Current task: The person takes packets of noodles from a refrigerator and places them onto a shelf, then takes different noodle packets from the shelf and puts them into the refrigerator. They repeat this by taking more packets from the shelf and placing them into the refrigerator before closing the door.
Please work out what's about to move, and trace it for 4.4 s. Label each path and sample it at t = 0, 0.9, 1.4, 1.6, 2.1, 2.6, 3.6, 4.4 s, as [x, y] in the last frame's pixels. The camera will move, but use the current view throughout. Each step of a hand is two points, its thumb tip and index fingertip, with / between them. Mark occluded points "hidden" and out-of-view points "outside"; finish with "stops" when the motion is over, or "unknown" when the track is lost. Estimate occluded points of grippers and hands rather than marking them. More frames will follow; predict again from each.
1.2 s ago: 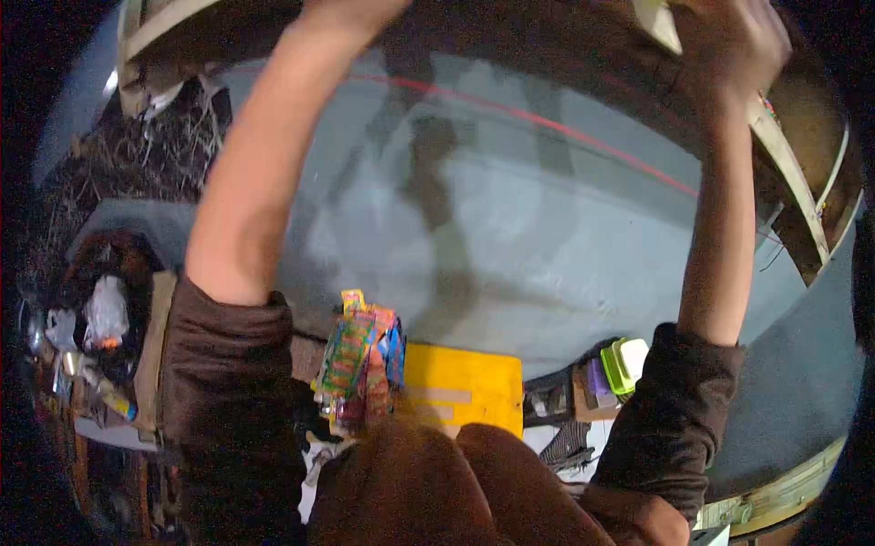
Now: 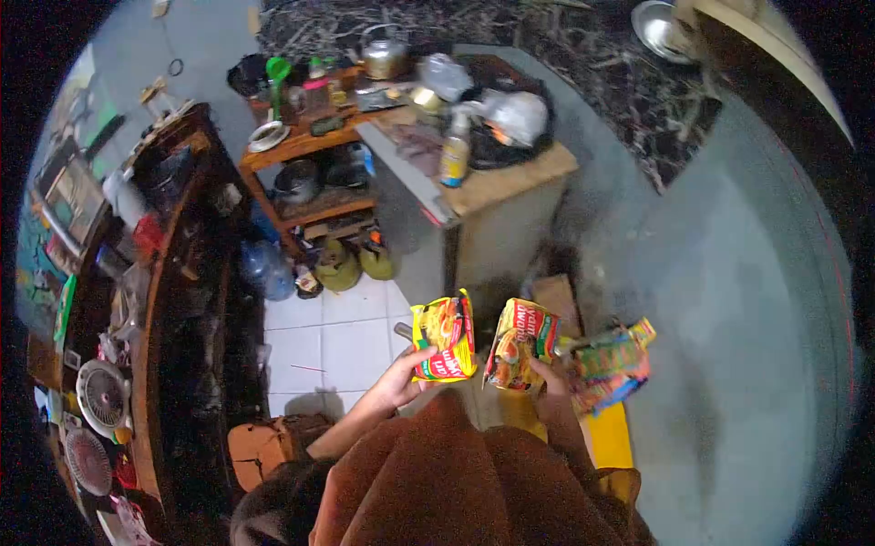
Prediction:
yellow noodle packet: [443, 339] [293, 210] [350, 123] [374, 125] [365, 137] [327, 185] [297, 211] [345, 218]
red and orange noodle packet: [521, 345] [337, 175] [361, 139] [361, 140] [355, 146] [305, 189] [296, 267] [338, 228]
gray refrigerator door: [407, 218] [407, 218] [407, 218] [407, 218] [413, 222] [406, 278] [433, 380] [426, 414]
left hand: [432, 347]/[446, 343] [281, 211]/[293, 216] [340, 116]/[354, 122] [367, 117]/[378, 125] [362, 126]/[374, 131] [332, 171]/[337, 184] [295, 206]/[304, 199] [344, 209]/[349, 220]
right hand: [531, 366]/[532, 343] [341, 171]/[340, 173] [365, 135]/[373, 137] [366, 137]/[379, 135] [356, 136]/[371, 140] [310, 179]/[322, 189] [296, 259]/[311, 269] [356, 223]/[366, 229]

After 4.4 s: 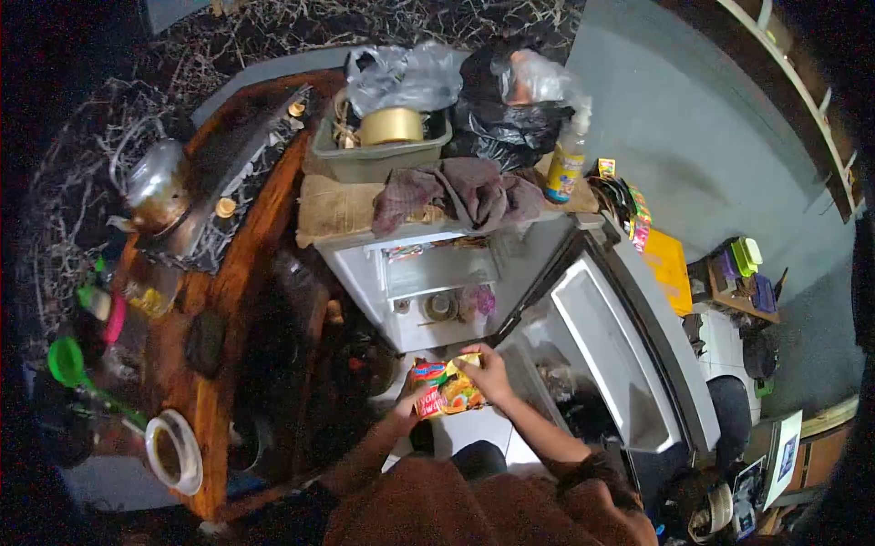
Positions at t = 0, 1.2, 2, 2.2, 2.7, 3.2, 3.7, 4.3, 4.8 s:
yellow noodle packet: [437, 375] [472, 237] hidden hidden hidden hidden hidden hidden hidden
red and orange noodle packet: [450, 390] [480, 236] hidden hidden hidden hidden hidden hidden hidden
gray refrigerator door: [618, 355] [618, 355] [618, 355] [618, 355] [618, 355] [618, 355] [595, 328] [529, 317] [471, 299]
left hand: [420, 374]/[439, 371] [464, 231]/[463, 230] [470, 214]/[463, 212] [467, 217]/[461, 215] [456, 302]/[455, 293] [558, 373]/[557, 350] [660, 447]/[675, 421] [494, 452]/[491, 430] [366, 320]/[367, 282]
right hand: [458, 361]/[465, 351] [491, 236]/[489, 235] [478, 231]/[491, 222] [469, 238]/[479, 227] [468, 306]/[476, 291] [570, 369]/[588, 356] [676, 422]/[696, 406] [504, 441]/[491, 410] [386, 320]/[379, 268]

